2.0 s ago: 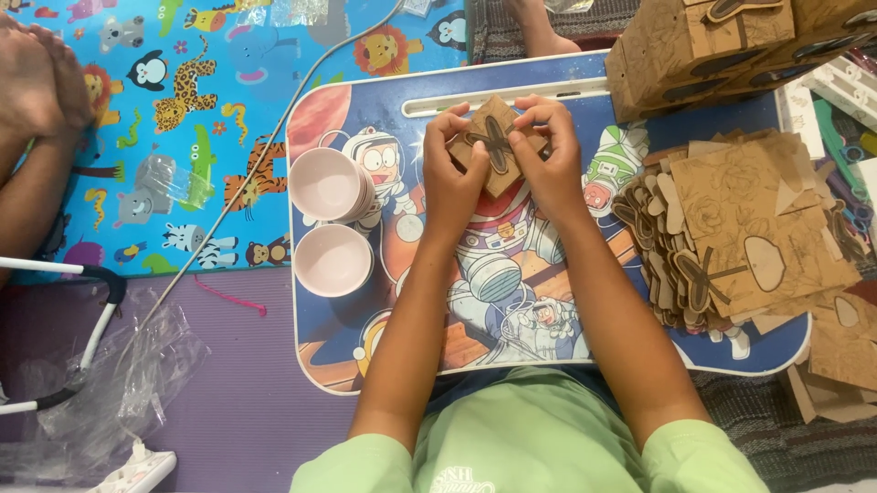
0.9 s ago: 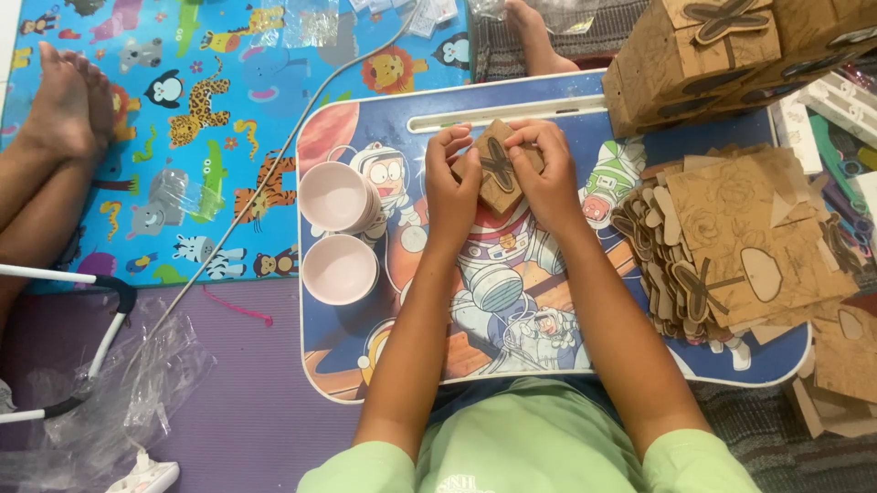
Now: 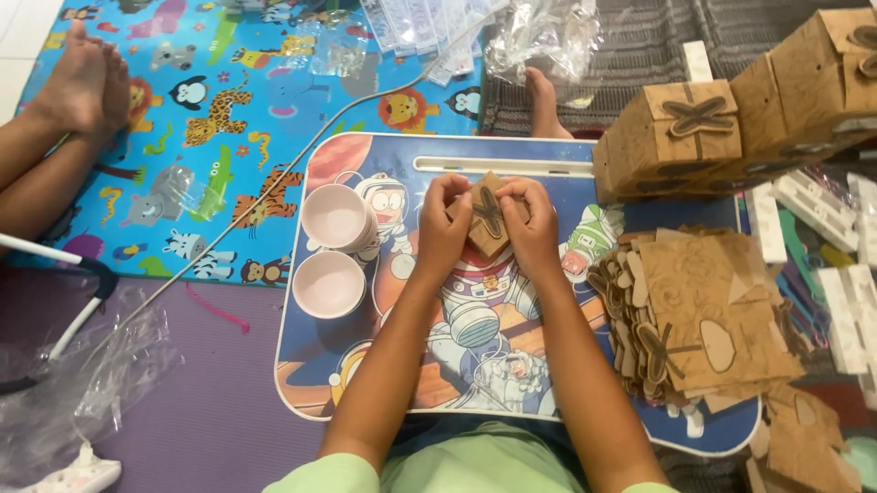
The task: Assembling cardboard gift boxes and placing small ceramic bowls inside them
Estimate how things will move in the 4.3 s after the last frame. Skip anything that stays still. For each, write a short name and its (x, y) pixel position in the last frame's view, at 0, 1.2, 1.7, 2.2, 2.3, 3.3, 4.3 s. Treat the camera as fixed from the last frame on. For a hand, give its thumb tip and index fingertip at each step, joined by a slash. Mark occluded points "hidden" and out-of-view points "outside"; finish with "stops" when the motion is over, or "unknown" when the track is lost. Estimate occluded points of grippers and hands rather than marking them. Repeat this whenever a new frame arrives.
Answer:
left hand: (467, 197)/(464, 184) (473, 201)/(474, 190) (474, 201)/(474, 190) (474, 202)/(475, 189) (475, 201)/(476, 194) (481, 203)/(473, 201) (480, 202)/(463, 208)

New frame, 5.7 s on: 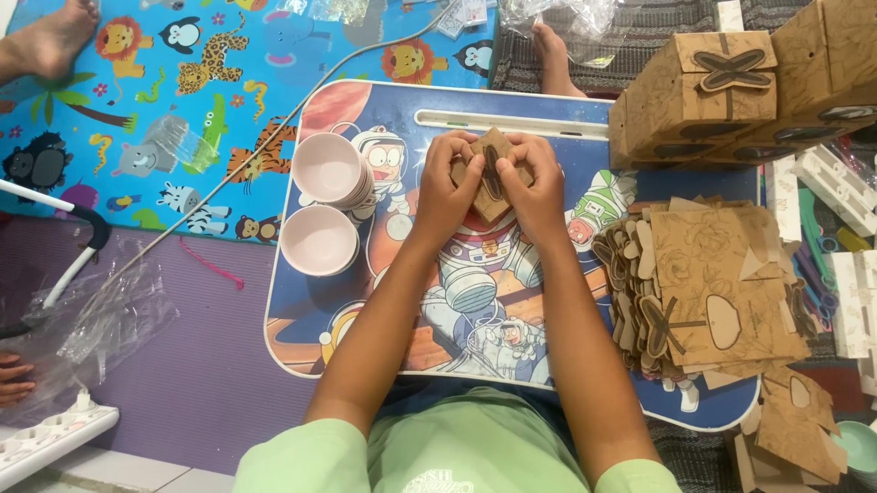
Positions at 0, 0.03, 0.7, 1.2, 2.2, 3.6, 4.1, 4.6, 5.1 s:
assembled brown cardboard gift box with bow: (491, 174) (490, 175) (478, 155) (474, 151) (505, 131) (489, 123) stops
left hand: (478, 155)/(468, 164) (478, 154)/(468, 164) (453, 140)/(445, 148) (434, 136)/(425, 140) (468, 159)/(459, 110) (462, 146)/(449, 116) (457, 145)/(450, 121) (457, 143)/(446, 125) (456, 143)/(445, 129)
right hand: (500, 161)/(507, 170) (500, 161)/(507, 170) (470, 194)/(529, 116) (462, 202)/(509, 118) (523, 161)/(532, 111) (524, 156)/(516, 118) (521, 151)/(513, 119) (519, 150)/(508, 122) (519, 153)/(509, 130)

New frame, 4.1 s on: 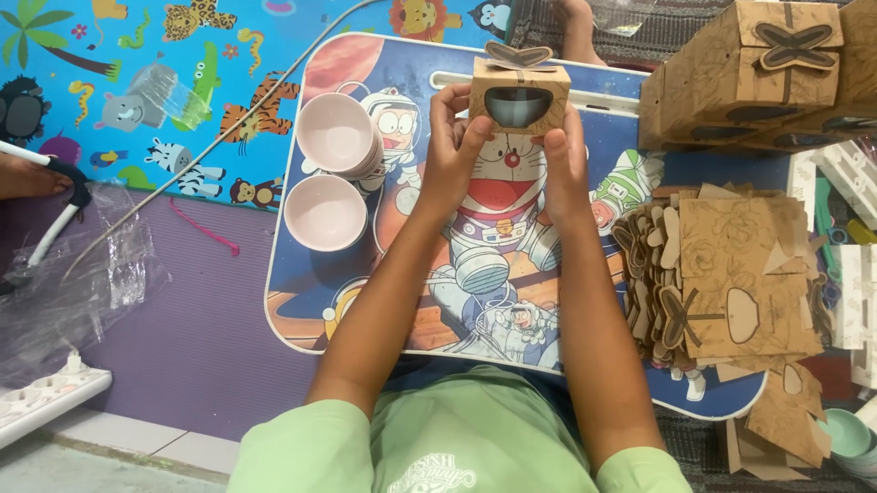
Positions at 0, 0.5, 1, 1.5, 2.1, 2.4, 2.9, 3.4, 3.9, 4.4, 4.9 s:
assembled brown cardboard gift box with bow: (519, 93) (516, 94) (516, 95) (515, 94) (515, 94) (515, 90) (526, 100) (521, 111) (517, 127) stops
left hand: (482, 118)/(473, 89) (482, 116)/(469, 95) (480, 116)/(467, 99) (480, 116)/(468, 96) (478, 115)/(470, 96) (478, 113)/(472, 90) (499, 145)/(480, 73) (510, 134)/(482, 85) (501, 127)/(467, 85) (519, 143)/(488, 84) (496, 125)/(488, 86)
right hand: (557, 130)/(543, 92) (554, 128)/(537, 94) (553, 132)/(537, 103) (552, 131)/(537, 102) (551, 131)/(538, 100) (551, 129)/(542, 91) (575, 112)/(567, 90) (541, 124)/(563, 101) (523, 130)/(560, 100) (543, 126)/(566, 89) (529, 130)/(559, 84)

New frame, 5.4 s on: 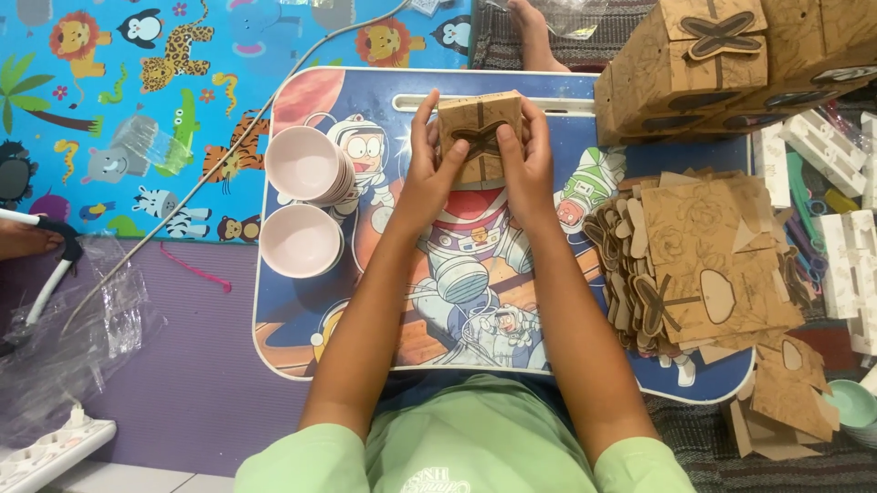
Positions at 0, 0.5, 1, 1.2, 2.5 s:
assembled brown cardboard gift box with bow: (480, 138) (497, 137) (479, 120) (466, 117) (473, 117)
left hand: (472, 144)/(441, 91) (504, 184)/(460, 103) (481, 165)/(429, 100) (462, 157)/(417, 97) (480, 165)/(461, 109)
right hand: (505, 124)/(516, 92) (527, 118)/(520, 100) (579, 113)/(540, 87) (576, 112)/(538, 87) (548, 110)/(526, 91)

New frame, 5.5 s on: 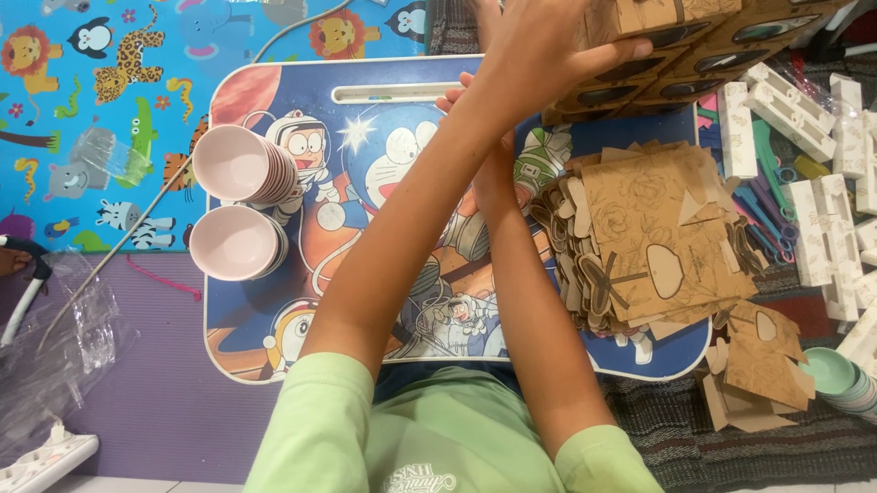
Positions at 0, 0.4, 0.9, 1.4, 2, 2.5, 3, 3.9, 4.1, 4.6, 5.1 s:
flat brown cardboard box blank with window: (656, 234) (656, 234) (656, 234) (656, 234) (656, 234) (662, 228) (528, 94) (411, 62) stops
right hand: (460, 101)/(448, 92) (462, 96)/(448, 88) (462, 95)/(445, 87) (480, 87)/(461, 81) (491, 94)/(463, 80) (491, 92)/(463, 79) (493, 132)/(476, 98) (489, 97)/(493, 75) (486, 99)/(496, 68) stops

